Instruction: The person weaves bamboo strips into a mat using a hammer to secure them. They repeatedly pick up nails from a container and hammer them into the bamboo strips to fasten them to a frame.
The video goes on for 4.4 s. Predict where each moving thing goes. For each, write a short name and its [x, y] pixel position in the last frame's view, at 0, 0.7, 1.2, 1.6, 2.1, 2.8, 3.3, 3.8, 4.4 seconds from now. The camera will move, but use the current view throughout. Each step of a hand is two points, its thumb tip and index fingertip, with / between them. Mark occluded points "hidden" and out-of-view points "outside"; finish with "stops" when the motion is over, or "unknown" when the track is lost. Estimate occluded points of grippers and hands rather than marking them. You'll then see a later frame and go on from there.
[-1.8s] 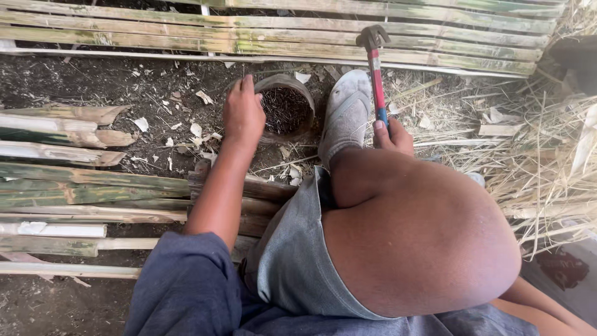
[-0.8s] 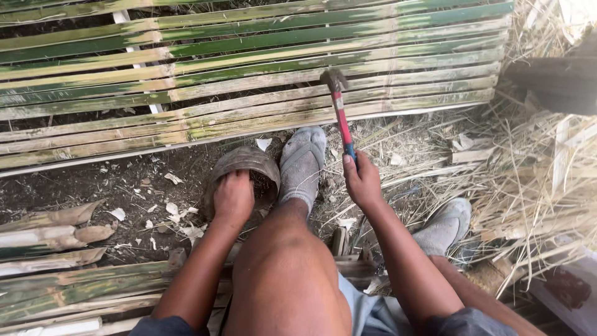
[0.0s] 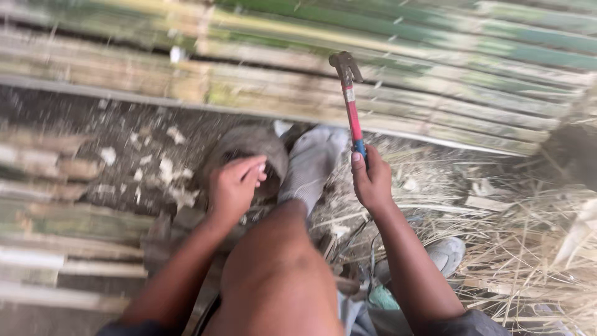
claw hammer with red and blue handle: [352, 105] [419, 12] outside [436, 12] [426, 56] outside [503, 17] outside [361, 112]
left hand: [257, 166]/[262, 157] outside outside outside outside outside outside [265, 162]/[264, 160] [268, 174]/[271, 166]
right hand: [355, 152]/[357, 150] [407, 72]/[403, 81] [413, 63]/[409, 77] [418, 69]/[412, 85] [409, 107]/[403, 119] [439, 59]/[422, 70] [434, 70]/[419, 71] [409, 35]/[404, 54] [353, 159]/[346, 169]

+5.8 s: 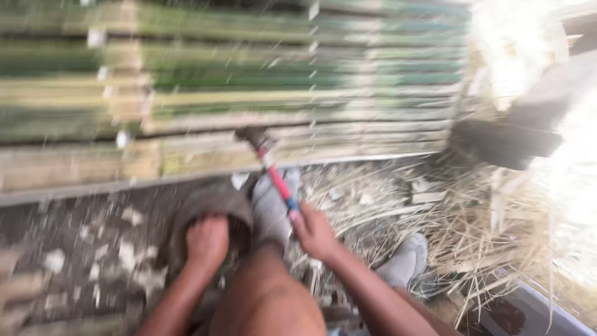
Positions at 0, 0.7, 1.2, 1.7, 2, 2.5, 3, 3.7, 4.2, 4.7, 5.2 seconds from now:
claw hammer with red and blue handle: [273, 173] [265, 181] [336, 99] [336, 70] [324, 64] [334, 73] [333, 113] [371, 74] [348, 76] [321, 55] [328, 76]
green bamboo strip: [236, 21] [236, 21] [236, 21] [253, 32] [251, 33] [256, 35] [256, 27] [246, 23] [245, 20] [238, 11] [238, 11]
left hand: [219, 224]/[219, 227] [224, 200]/[224, 191] [283, 103]/[286, 93] [302, 33]/[302, 28] [300, 34]/[299, 30] [297, 40]/[297, 33] [287, 36]/[289, 24] [289, 34]/[289, 23] [280, 28]/[289, 15] [277, 19]/[277, 6] [227, 225]/[224, 215]
right hand: [291, 212]/[294, 219] [284, 221]/[290, 227] [337, 152]/[338, 147] [340, 127]/[338, 128] [330, 119]/[330, 124] [333, 124]/[332, 133] [332, 154]/[328, 163] [343, 127]/[333, 128] [328, 118]/[323, 122] [320, 106]/[321, 116] [324, 128]/[324, 137]

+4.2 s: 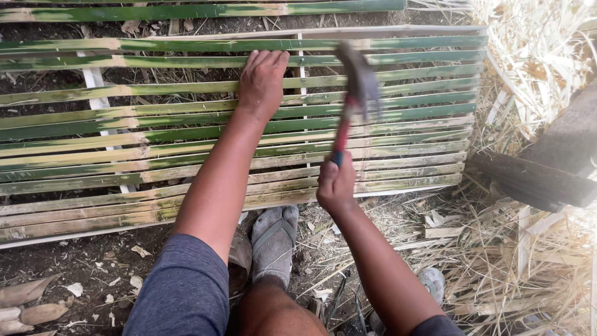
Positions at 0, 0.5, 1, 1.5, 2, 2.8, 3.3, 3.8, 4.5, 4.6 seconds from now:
claw hammer with red and blue handle: [348, 112] [321, 88] [330, 109] [325, 219] [330, 214] [339, 229] [327, 213] [336, 224] [344, 236] [329, 208]
left hand: [279, 65]/[288, 50] [271, 60]/[272, 48] [233, 256]/[231, 246] [234, 249]/[233, 243] [271, 239]/[272, 229] [308, 186]/[310, 184] [305, 183]/[306, 181] [290, 187]/[292, 174] stops
right hand: [327, 157]/[325, 157] [322, 141]/[325, 148] [327, 162]/[329, 169] [328, 261]/[330, 264] [331, 258]/[334, 258] [335, 273]/[334, 271] [329, 261]/[332, 262] [334, 267]/[334, 267] [335, 273]/[334, 267] [333, 252]/[333, 253]

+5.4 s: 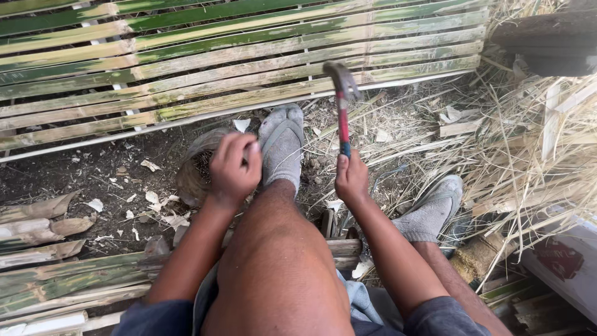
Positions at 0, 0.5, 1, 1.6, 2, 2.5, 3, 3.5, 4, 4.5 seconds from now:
claw hammer with red and blue handle: [342, 112] [353, 132] [334, 117] [338, 112] [339, 114] [343, 106] [346, 114] [354, 123] [336, 107] [346, 97]
left hand: [253, 147]/[251, 139] [235, 162]/[231, 149] [233, 165]/[228, 162] [304, 69]/[306, 61] [312, 71]/[310, 68] [306, 77]/[307, 70] [294, 76]/[292, 66] [296, 79]/[292, 68] [294, 75]/[292, 65] [283, 91]/[283, 74]
right hand: [343, 158]/[343, 163] [340, 161]/[342, 160] [337, 160]/[340, 164] [341, 155]/[345, 160] [339, 157]/[340, 162] [343, 153]/[346, 159] [347, 160]/[350, 167] [350, 167]/[347, 167] [346, 150]/[343, 148] [344, 144]/[346, 147]

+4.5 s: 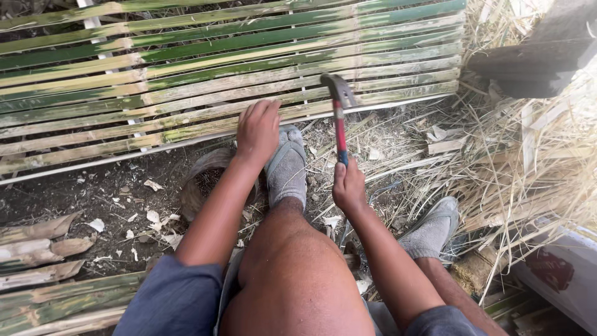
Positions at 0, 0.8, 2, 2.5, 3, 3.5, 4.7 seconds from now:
claw hammer with red and blue handle: [339, 119] [298, 148] [320, 27] [323, 31] [328, 32] [330, 58] [358, 46]
yellow-green bamboo strip: hidden hidden outside [237, 13] [238, 13] [238, 13] [237, 7]
left hand: [280, 115]/[280, 100] [240, 178]/[243, 176] [264, 33]/[263, 17] [287, 8]/[285, 2] [287, 7]/[285, 1] [274, 11]/outside [272, 7]/outside
right hand: [339, 163]/[340, 166] [314, 182]/[320, 186] [328, 79]/[333, 90] [334, 84]/[337, 93] [330, 81]/[333, 93] [333, 104]/[332, 117] [321, 86]/[319, 92]

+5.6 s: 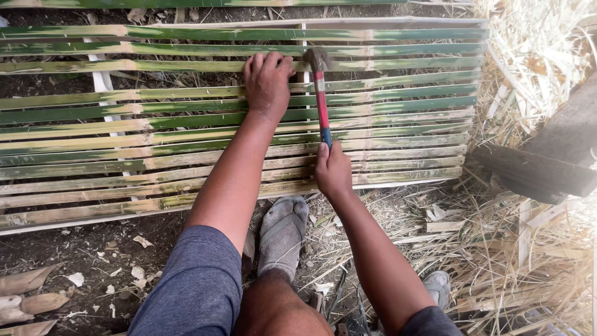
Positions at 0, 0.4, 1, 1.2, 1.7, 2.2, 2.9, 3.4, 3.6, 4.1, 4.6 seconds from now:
claw hammer with red and blue handle: [320, 95] [319, 95] [265, 210] [262, 218] [338, 112] [337, 119] [332, 120] [342, 139] [341, 132] [327, 114] [348, 98]
olive-green bamboo strip: [240, 91] [240, 91] [240, 91] [240, 91] [240, 91] [256, 90] [256, 91] [257, 85] [256, 84] [255, 83] [245, 80]
left hand: [291, 66]/[292, 58] [253, 156]/[253, 148] [228, 235]/[228, 220] [230, 233]/[231, 222] [276, 190]/[278, 176] [305, 85]/[306, 80] [307, 88]/[306, 86] [291, 86]/[292, 76] [288, 87]/[288, 76] [290, 86]/[289, 77] [287, 83]/[287, 69]
right hand: [322, 144]/[327, 152] [320, 142]/[324, 151] [293, 248]/[300, 249] [293, 253]/[300, 252] [337, 167]/[339, 175] [339, 168]/[340, 176] [335, 174]/[336, 181] [342, 185]/[341, 197] [341, 180]/[341, 190] [325, 165]/[325, 172] [338, 147]/[333, 156]

